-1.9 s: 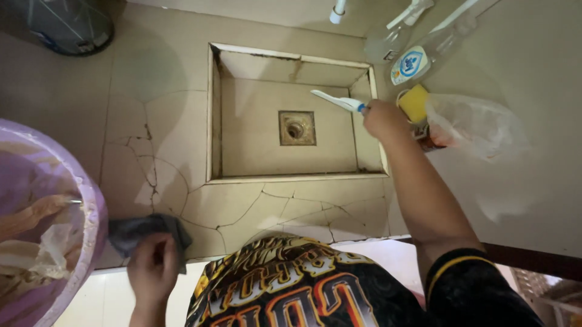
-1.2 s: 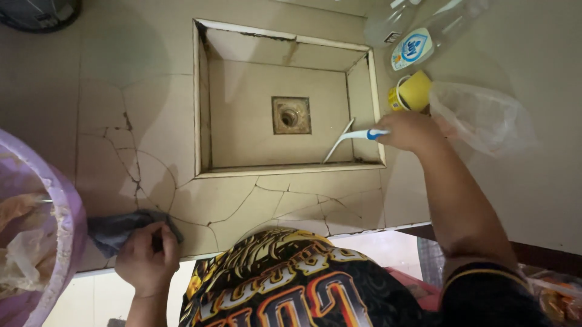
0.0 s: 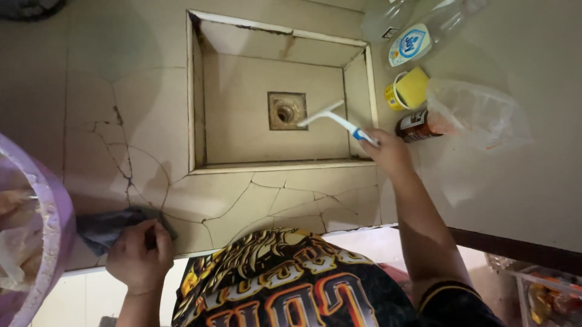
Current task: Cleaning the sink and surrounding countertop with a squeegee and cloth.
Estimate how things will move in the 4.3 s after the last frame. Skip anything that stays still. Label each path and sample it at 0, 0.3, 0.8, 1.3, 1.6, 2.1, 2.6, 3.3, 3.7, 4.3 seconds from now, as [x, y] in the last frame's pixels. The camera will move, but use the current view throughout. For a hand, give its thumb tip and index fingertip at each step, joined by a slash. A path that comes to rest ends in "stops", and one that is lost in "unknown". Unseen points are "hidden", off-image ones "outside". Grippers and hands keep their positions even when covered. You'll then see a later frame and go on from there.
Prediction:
white and blue squeegee: [346, 124] [347, 101] [329, 110] [338, 119] [350, 139] [320, 124] [310, 144] [272, 113] [252, 119] [263, 116]
right hand: [361, 141]/[366, 131] [357, 118]/[363, 109] [345, 134]/[344, 123] [357, 139]/[358, 131] [369, 151]/[368, 139] [345, 140]/[344, 127] [336, 155]/[332, 139] [300, 111]/[293, 102] [280, 120]/[268, 111] [290, 104]/[285, 99]

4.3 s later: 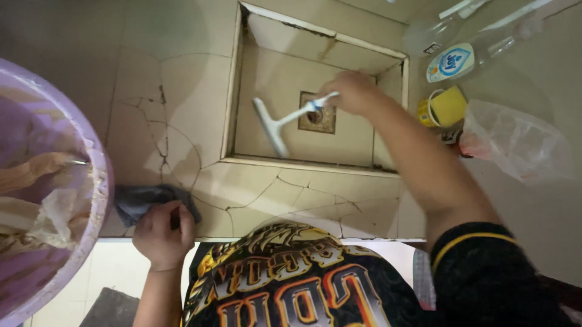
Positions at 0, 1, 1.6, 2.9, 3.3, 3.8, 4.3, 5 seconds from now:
white and blue squeegee: [297, 114] [287, 93] [281, 72] [373, 81] [367, 106] [388, 117] [368, 139] [381, 159]
right hand: [326, 105]/[321, 100] [310, 85]/[306, 76] [308, 68]/[306, 59] [386, 91]/[386, 86] [368, 126]/[372, 116] [402, 132]/[397, 127] [382, 154]/[381, 142] [399, 161]/[396, 158]

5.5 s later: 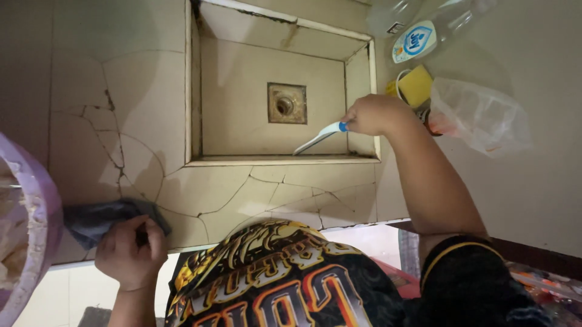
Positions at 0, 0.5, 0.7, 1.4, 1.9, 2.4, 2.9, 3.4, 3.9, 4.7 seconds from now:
white and blue squeegee: [331, 129] [303, 112] [319, 95] [346, 119] [365, 124] [295, 105] [336, 111] [319, 111] [359, 110] [341, 107]
right hand: [347, 131]/[345, 125] [323, 121]/[314, 111] [344, 105]/[338, 93] [361, 131]/[360, 122] [389, 132]/[384, 123] [327, 104]/[317, 104] [366, 104]/[369, 104] [337, 101]/[339, 105] [379, 94]/[380, 93] [364, 105]/[365, 106]

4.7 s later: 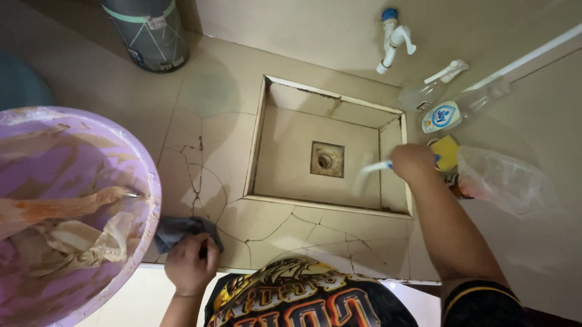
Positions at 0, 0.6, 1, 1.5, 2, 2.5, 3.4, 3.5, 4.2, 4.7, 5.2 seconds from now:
white and blue squeegee: [378, 166] [379, 155] [369, 164] [379, 159] [403, 163] [379, 155] [360, 142] [390, 166] [380, 174] [360, 199] [365, 201]
right hand: [399, 166]/[401, 167] [366, 171]/[371, 172] [361, 178]/[365, 176] [373, 176]/[375, 175] [383, 173]/[386, 174] [372, 173]/[374, 172] [379, 156]/[380, 148] [396, 169]/[398, 163] [400, 184]/[397, 177] [368, 221]/[370, 205] [374, 219]/[376, 215]

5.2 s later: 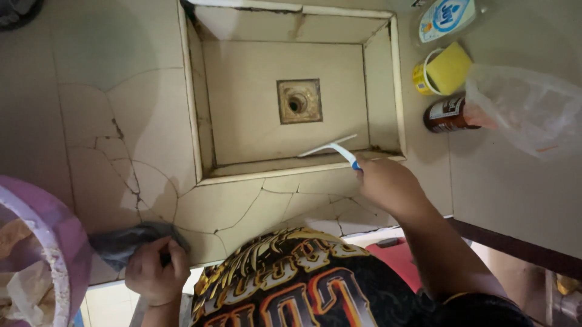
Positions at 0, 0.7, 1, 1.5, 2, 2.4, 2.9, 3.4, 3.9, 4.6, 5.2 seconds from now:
white and blue squeegee: [346, 154] [351, 161] [331, 162] [308, 133] [304, 135] [270, 137] [249, 131] [306, 119] [266, 107] [320, 66] [247, 73]
left hand: [169, 239]/[168, 242] [172, 243]/[171, 243] [171, 241]/[169, 242] [172, 244]/[169, 244] [171, 245]/[168, 245] [171, 249]/[170, 248] [169, 249]/[167, 251] [169, 248]/[168, 249] [171, 250]/[169, 251] [169, 251]/[166, 252] [167, 254]/[164, 253]
right hand: [359, 175]/[360, 167] [367, 182]/[366, 174] [349, 184]/[349, 182] [314, 158]/[319, 150] [310, 157]/[315, 140] [298, 150]/[286, 137] [278, 135]/[265, 126] [338, 104]/[323, 105] [294, 90]/[280, 86] [337, 66]/[335, 57] [271, 75]/[264, 64]

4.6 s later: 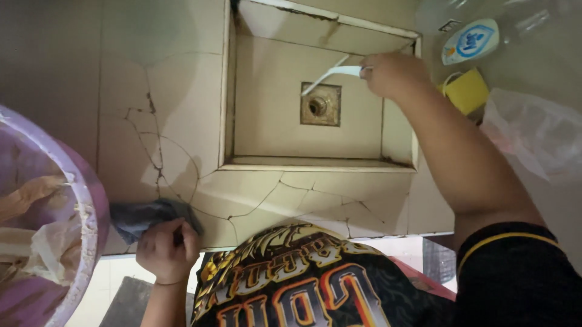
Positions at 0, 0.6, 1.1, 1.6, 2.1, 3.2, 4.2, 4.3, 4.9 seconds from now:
white and blue squeegee: [346, 71] [278, 68] [366, 75] [373, 57] [345, 89] [374, 96] [332, 93] [322, 83] [349, 136]
right hand: [363, 73]/[360, 65] [300, 73]/[295, 62] [379, 86]/[383, 79] [387, 64]/[394, 62] [368, 93]/[370, 92] [383, 92]/[399, 106] [358, 94]/[360, 98] [346, 86]/[343, 88] [366, 108]/[368, 103]

